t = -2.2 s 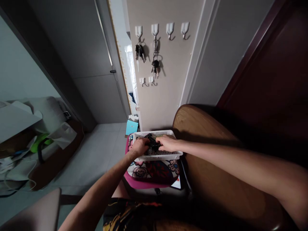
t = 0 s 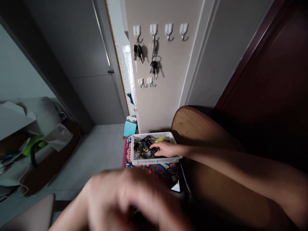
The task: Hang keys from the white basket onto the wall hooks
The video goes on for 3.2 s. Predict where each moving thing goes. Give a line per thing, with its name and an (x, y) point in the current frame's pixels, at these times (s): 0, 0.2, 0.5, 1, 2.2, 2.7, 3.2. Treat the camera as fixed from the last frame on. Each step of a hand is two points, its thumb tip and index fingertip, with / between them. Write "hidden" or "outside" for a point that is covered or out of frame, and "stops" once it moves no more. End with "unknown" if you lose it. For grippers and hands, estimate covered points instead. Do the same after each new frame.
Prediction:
key bunch with a dark fob: (147, 146) (147, 146) (150, 150) (152, 149) (152, 131) (156, 127) (158, 126)
left hand: (136, 176)/(144, 170) (148, 147)/(152, 142) (149, 154)/(153, 149) (149, 152)/(152, 149) (151, 129)/(150, 129) (151, 134)/(150, 131) (153, 129)/(153, 125)

